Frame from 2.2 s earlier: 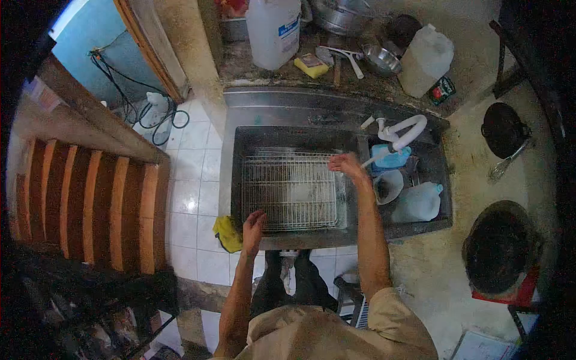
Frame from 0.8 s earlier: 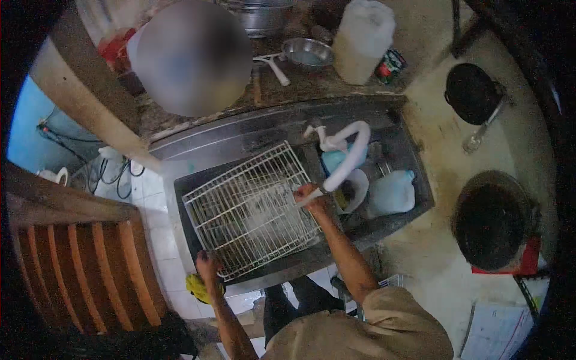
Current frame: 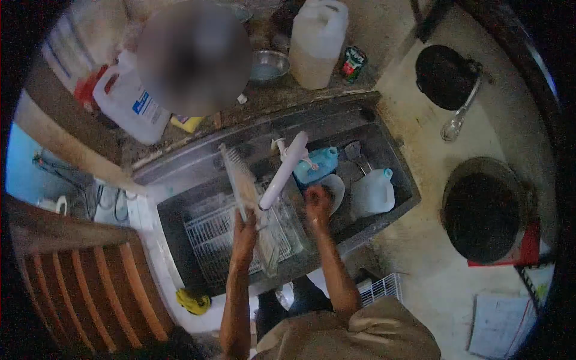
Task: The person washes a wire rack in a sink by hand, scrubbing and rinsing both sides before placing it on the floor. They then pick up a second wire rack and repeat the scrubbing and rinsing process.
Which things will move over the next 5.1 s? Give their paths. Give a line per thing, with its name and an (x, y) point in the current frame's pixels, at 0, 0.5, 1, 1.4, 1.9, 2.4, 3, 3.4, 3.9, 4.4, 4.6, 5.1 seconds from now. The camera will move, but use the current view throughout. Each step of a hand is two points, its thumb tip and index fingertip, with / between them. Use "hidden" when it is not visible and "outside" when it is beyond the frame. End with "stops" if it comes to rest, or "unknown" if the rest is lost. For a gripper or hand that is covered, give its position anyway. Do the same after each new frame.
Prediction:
white wire rack: (249, 205) (256, 212) (223, 235) (218, 243) (214, 241) (213, 242) (220, 244) (220, 243) (222, 245) (223, 243) (228, 245) (229, 244)
gray scouring pad: hidden hidden hidden (292, 226) (185, 238) (199, 256) (178, 237) (182, 219) (182, 216) (222, 206) (188, 223) (253, 199)
left hand: (252, 214)/(244, 208) (242, 220)/(240, 214) (200, 257)/(201, 250) (185, 266)/(190, 266) (189, 260)/(194, 263) (193, 263)/(197, 266) (197, 264)/(199, 264) (196, 260)/(201, 265) stops
right hand: (308, 192)/(309, 190) (322, 190)/(323, 187) (319, 173)/(323, 166) (289, 231)/(286, 217) (175, 239)/(178, 234) (184, 251)/(184, 247) (170, 241)/(170, 236) (178, 224)/(176, 218) (182, 223)/(178, 215) (211, 206)/(214, 204) (188, 226)/(187, 223) (244, 203)/(248, 197)

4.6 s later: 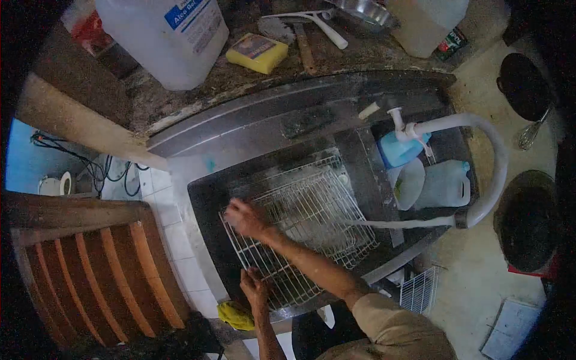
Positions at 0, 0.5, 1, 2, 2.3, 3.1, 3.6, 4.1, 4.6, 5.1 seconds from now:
white wire rack: (295, 243) (294, 241) (293, 240) (302, 253) (304, 252) (303, 251) (312, 250) (307, 250) stops
gray scouring pad: (231, 210) (314, 177) (334, 174) (260, 237) (258, 225) (283, 267) (297, 267) (307, 258) (314, 253) (321, 250)
left hand: (251, 268)/(256, 272) (245, 268)/(253, 275) (246, 270)/(251, 273) (253, 275)/(256, 274) (258, 276)/(256, 274) (259, 275)/(255, 272) (261, 276)/(255, 272) (258, 274)/(247, 263) (256, 274)/(248, 267) (251, 278)/(246, 270)
right hand: (236, 217)/(235, 212) (306, 183)/(313, 176) (330, 179)/(333, 172) (264, 251)/(259, 241) (265, 236)/(260, 228) (281, 265)/(280, 260) (296, 263)/(291, 257) (303, 255)/(301, 250) (309, 248)/(311, 243) (319, 243)/(313, 236)

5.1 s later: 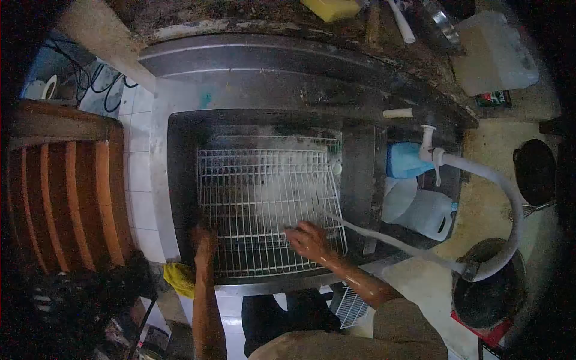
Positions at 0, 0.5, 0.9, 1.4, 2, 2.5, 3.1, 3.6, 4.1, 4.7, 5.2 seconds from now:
gray scouring pad: (293, 233) (316, 227) (325, 205) (339, 212) (243, 238) (260, 261) (286, 264) (353, 249) (306, 266) (237, 287) (259, 273)
left hand: (206, 236)/(203, 226) (208, 234)/(206, 227) (206, 228)/(204, 221) (205, 232)/(204, 223) (208, 232)/(204, 219) (209, 228)/(206, 218) (206, 223)/(203, 215) (211, 223)/(206, 214) (210, 223)/(205, 215) (225, 246)/(238, 241) (222, 246)/(237, 245)
right hand: (294, 224)/(290, 215) (314, 223)/(314, 217) (325, 205)/(326, 201) (337, 206)/(340, 202) (241, 246)/(240, 234) (261, 267)/(262, 255) (286, 267)/(285, 257) (346, 258)/(345, 247) (306, 271)/(302, 259) (238, 289)/(236, 277) (264, 276)/(258, 269)

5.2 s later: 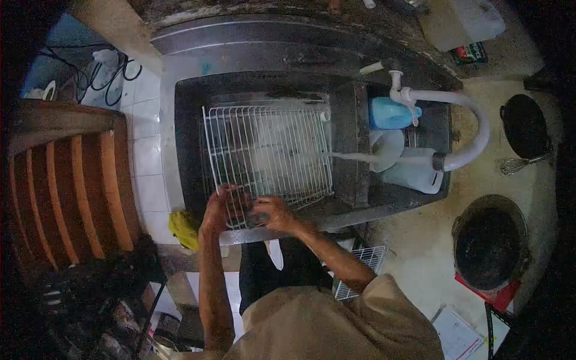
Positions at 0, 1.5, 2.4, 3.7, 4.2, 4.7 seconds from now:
white wire rack: (268, 162) (266, 166) (276, 164) (325, 184) (275, 181) (257, 175)
gray scouring pad: (258, 217) (249, 224) (304, 161) (349, 168) (319, 178) (325, 192)
left hand: (223, 185)/(237, 187) (211, 188)/(230, 184) (225, 186)/(232, 186) (282, 268)/(295, 225) (217, 235)/(196, 203) (206, 203)/(217, 181)
right hand: (263, 221)/(257, 213) (257, 227)/(248, 215) (294, 169)/(295, 164) (369, 136)/(342, 137) (327, 186)/(313, 172) (321, 193)/(320, 188)

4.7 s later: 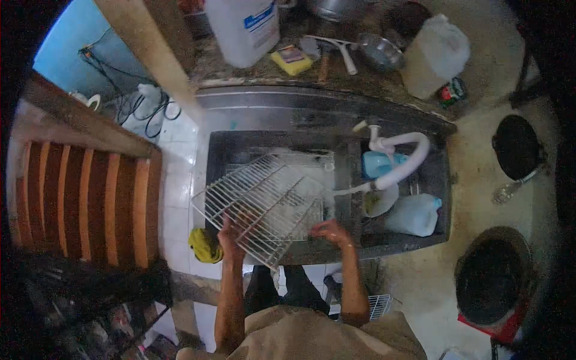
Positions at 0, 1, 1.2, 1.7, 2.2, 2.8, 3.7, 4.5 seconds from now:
white wire rack: (259, 207) (263, 205) (259, 201) (266, 203) (270, 207) (274, 207) (253, 193) (269, 192)
gray scouring pad: (318, 230) (261, 212) (309, 181) (232, 246) (237, 244) (266, 239) (255, 192) (277, 172)
left hand: (219, 219)/(230, 207) (224, 219)/(233, 209) (223, 219)/(232, 208) (225, 211)/(235, 202) (221, 204)/(236, 200) (220, 204)/(231, 202) (215, 201)/(229, 199) (240, 213)/(230, 203)
right hand: (314, 230)/(314, 227) (261, 213)/(259, 205) (301, 184)/(303, 178) (234, 248)/(235, 235) (237, 247)/(238, 238) (266, 242)/(267, 235) (251, 192)/(259, 190) (276, 176)/(275, 173)

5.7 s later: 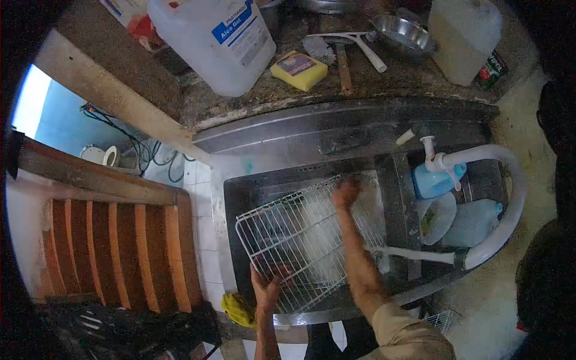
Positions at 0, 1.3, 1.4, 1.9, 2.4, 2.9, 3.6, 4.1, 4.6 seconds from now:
white wire rack: (306, 241) (312, 246) (312, 246) (311, 247) (321, 257) (316, 253) (301, 259) (308, 264) (312, 258)
gray scouring pad: (347, 185) (234, 215) (227, 219) (245, 210) (359, 168) (377, 184) (317, 197) (267, 222) (246, 269)
left hand: (279, 276)/(260, 257) (278, 289)/(268, 277) (277, 291)/(267, 282) (270, 297)/(261, 286) (265, 294)/(266, 287) (273, 299)/(258, 283) (271, 284)/(259, 267) (271, 283)/(263, 265) (275, 280)/(262, 256)
right hand: (336, 183)/(345, 176) (235, 216)/(240, 200) (231, 221)/(236, 203) (247, 217)/(255, 203) (348, 173)/(357, 162) (376, 179)/(381, 175) (311, 204)/(322, 194) (269, 236)/(269, 224) (249, 265)/(249, 254)

